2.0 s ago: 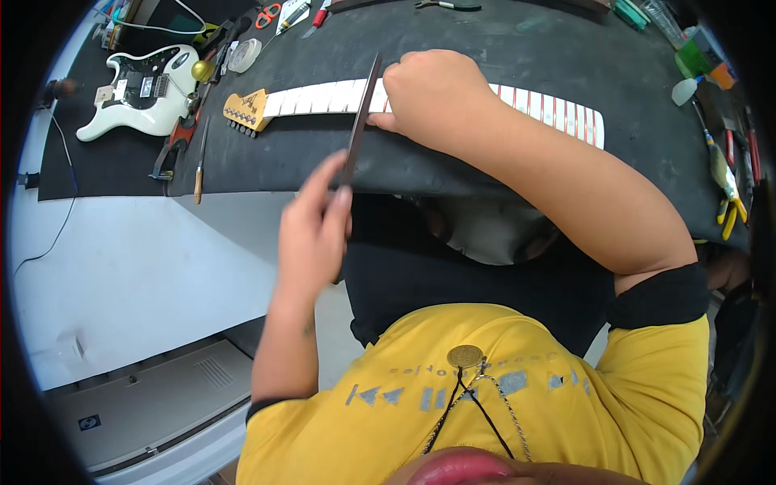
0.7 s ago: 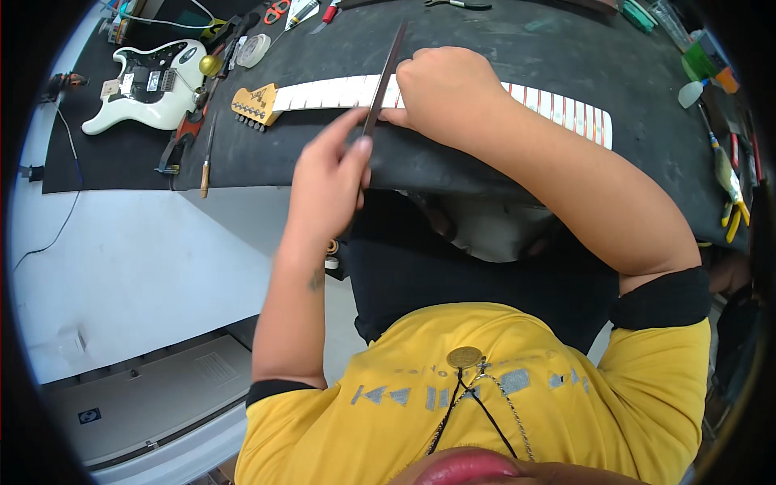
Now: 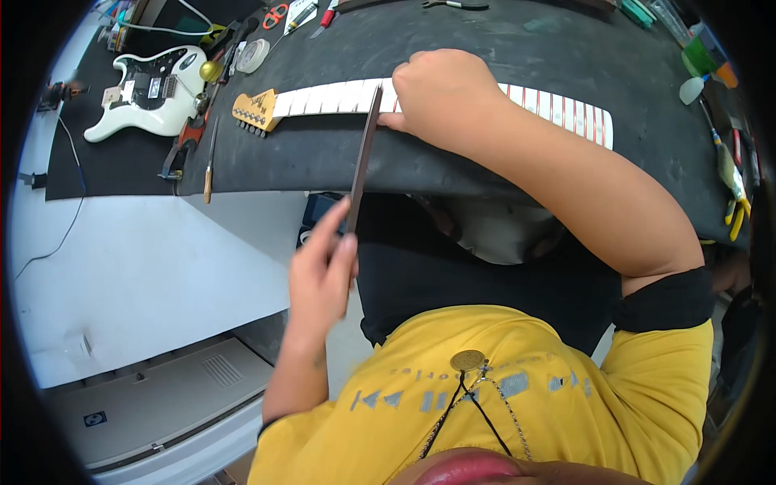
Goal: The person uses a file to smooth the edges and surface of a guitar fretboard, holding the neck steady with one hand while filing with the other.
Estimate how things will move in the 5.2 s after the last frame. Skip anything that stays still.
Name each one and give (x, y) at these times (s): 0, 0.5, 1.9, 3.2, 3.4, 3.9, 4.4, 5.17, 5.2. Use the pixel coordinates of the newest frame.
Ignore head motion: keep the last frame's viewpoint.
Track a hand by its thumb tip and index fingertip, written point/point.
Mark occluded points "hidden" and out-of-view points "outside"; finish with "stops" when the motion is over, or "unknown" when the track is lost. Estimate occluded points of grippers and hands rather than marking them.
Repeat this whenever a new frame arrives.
long metal file with black handle: (359, 182) (370, 148) (370, 117) (360, 197) (368, 130) (340, 227) (289, 152) (269, 123) (270, 122)
guitar neck with taped fretboard: (427, 97) (427, 92) (420, 93) (424, 97) (426, 94) (417, 94) (402, 96) (390, 113) (386, 109)
left hand: (352, 233)/(350, 194) (365, 185)/(363, 149) (368, 142)/(367, 112) (349, 248)/(346, 206) (361, 160)/(361, 124) (337, 290)/(331, 253) (301, 187)/(286, 158) (283, 151)/(263, 131) (285, 150)/(265, 130)
right hand: (395, 116)/(422, 99) (390, 119)/(429, 95) (387, 122)/(424, 98) (389, 120)/(425, 98) (394, 112)/(420, 95) (392, 121)/(429, 95) (431, 116)/(457, 92) (477, 144)/(474, 94) (471, 138)/(469, 90)

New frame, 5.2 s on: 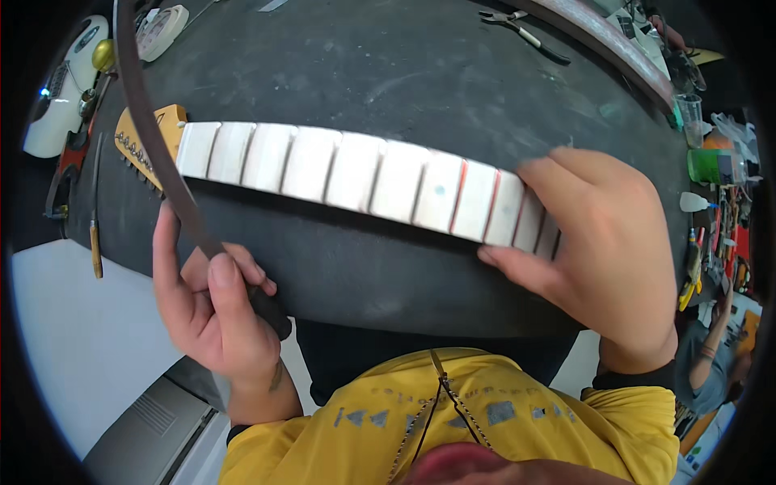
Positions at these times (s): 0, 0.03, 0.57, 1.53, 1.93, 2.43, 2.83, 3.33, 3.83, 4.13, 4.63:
long metal file with black handle: (173, 188) (175, 187) (334, 264) (359, 168) (346, 244) (326, 316) (333, 282) (328, 318) (332, 315) (365, 156) (356, 178)
guitar neck with taped fretboard: (388, 179) (383, 172) (410, 140) (425, 139) (431, 143) (426, 146) (416, 143) (412, 146) (417, 144) stops
left hand: (208, 255)/(163, 200) (211, 252)/(166, 196) (333, 362)/(317, 313) (358, 219)/(351, 152) (336, 317)/(326, 255) (321, 390)/(308, 347) (328, 351)/(314, 303) (326, 367)/(316, 334) (324, 369)/(320, 335) (346, 216)/(348, 155) (345, 228)/(342, 170)
right hand: (522, 263)/(540, 199) (515, 253)/(535, 190) (403, 181)/(452, 134) (387, 178)/(439, 125) (384, 178)/(433, 128) (381, 178)/(430, 124) (377, 174)/(435, 124) (375, 179)/(433, 125) (382, 173)/(437, 121) stops

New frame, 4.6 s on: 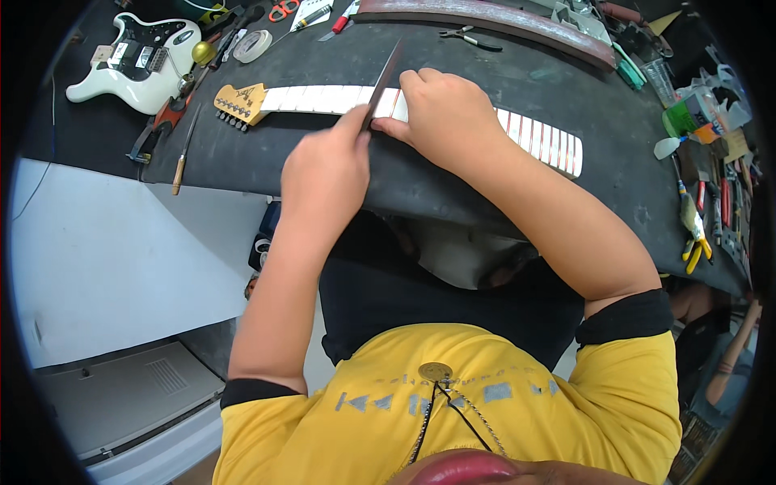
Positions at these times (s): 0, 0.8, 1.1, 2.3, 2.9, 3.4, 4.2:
long metal file with black handle: (367, 119) (357, 153) (314, 232) (363, 148) (377, 132) (376, 123) (361, 158)
guitar neck with taped fretboard: (404, 105) (413, 106) (410, 105) (428, 109) (440, 108) (434, 108) (434, 112)
left hand: (359, 146)/(360, 115) (343, 197)/(347, 161) (308, 284)/(301, 248) (340, 214)/(346, 170) (354, 186)/(365, 140) (355, 171)/(363, 127) (344, 219)/(349, 171)
right hand: (386, 124)/(418, 95) (386, 126)/(419, 95) (401, 131)/(428, 91) (438, 134)/(465, 118) (430, 133)/(472, 126) (429, 136)/(471, 128) (423, 139)/(467, 130)

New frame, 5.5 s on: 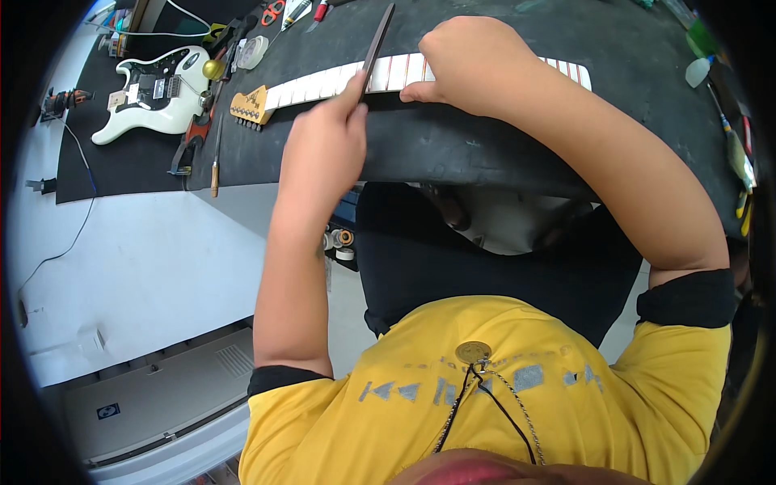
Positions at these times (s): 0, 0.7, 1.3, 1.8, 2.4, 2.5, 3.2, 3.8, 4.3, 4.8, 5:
long metal file with black handle: (364, 79) (359, 137) (357, 183) (360, 163) (358, 186) (358, 162) (363, 90) (369, 83) (366, 84) (364, 85) (361, 153)
left hand: (355, 120)/(356, 82) (356, 190)/(353, 145) (352, 225)/(351, 180) (355, 213)/(351, 168) (354, 229)/(349, 185) (354, 218)/(348, 173) (359, 129)/(356, 93) (362, 122)/(360, 85) (357, 124)/(356, 87) (357, 124)/(356, 88) (354, 200)/(352, 156)

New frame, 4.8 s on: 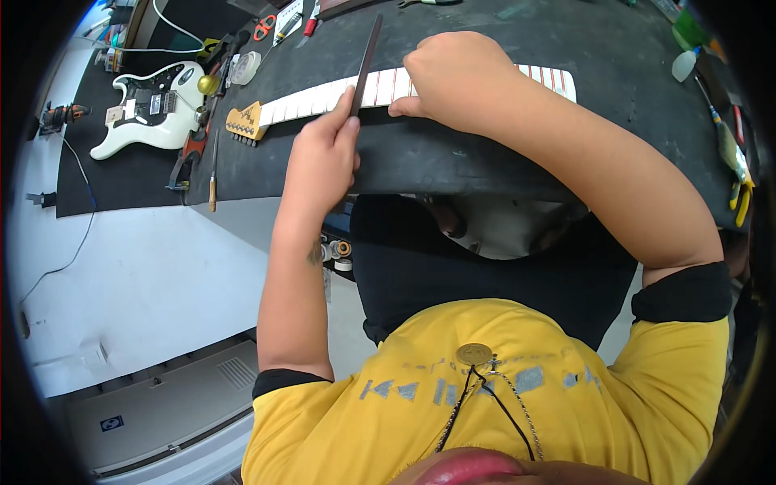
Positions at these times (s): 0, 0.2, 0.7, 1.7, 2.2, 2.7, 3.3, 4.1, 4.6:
long metal file with black handle: (358, 97) (356, 164) (356, 147) (351, 195) (358, 140) (358, 126) (355, 170) (367, 100) (364, 98)
left hand: (351, 136)/(350, 99) (349, 209)/(347, 167) (350, 190)/(347, 149) (351, 253)/(343, 210) (355, 186)/(353, 143) (353, 175)/(349, 136) (352, 212)/(346, 173) (362, 138)/(357, 103) (360, 130)/(357, 96)
right hand: (399, 113)/(443, 89) (403, 112)/(448, 90) (405, 112)/(448, 89) (403, 112)/(448, 88) (410, 109)/(441, 87) (411, 109)/(438, 87) (408, 112)/(448, 87) (387, 108)/(424, 85) (387, 110)/(419, 84)

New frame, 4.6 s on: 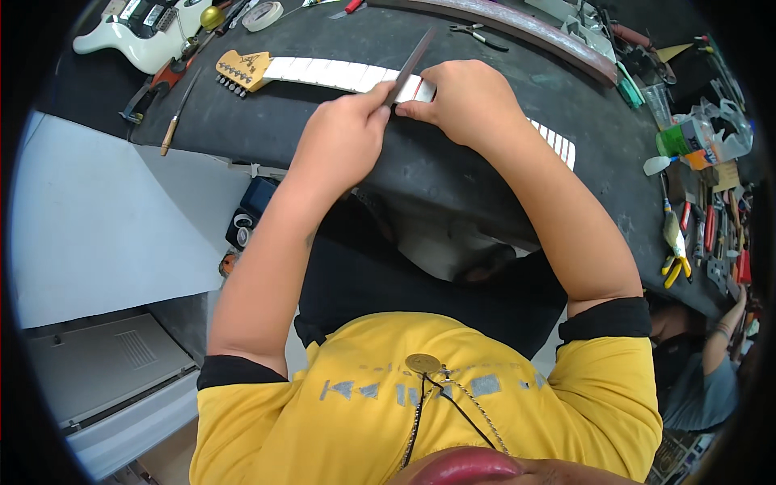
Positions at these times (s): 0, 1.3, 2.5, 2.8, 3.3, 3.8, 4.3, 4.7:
long metal file with black handle: (394, 93) (359, 175) (358, 174) (400, 93) (400, 84) (351, 184) (400, 96) (394, 91)
left hand: (378, 121)/(386, 89) (334, 221)/(350, 180) (335, 219)/(349, 173) (380, 120)/(390, 91) (388, 111)/(397, 84) (328, 242)/(337, 199) (378, 133)/(387, 99) (378, 127)/(387, 98)

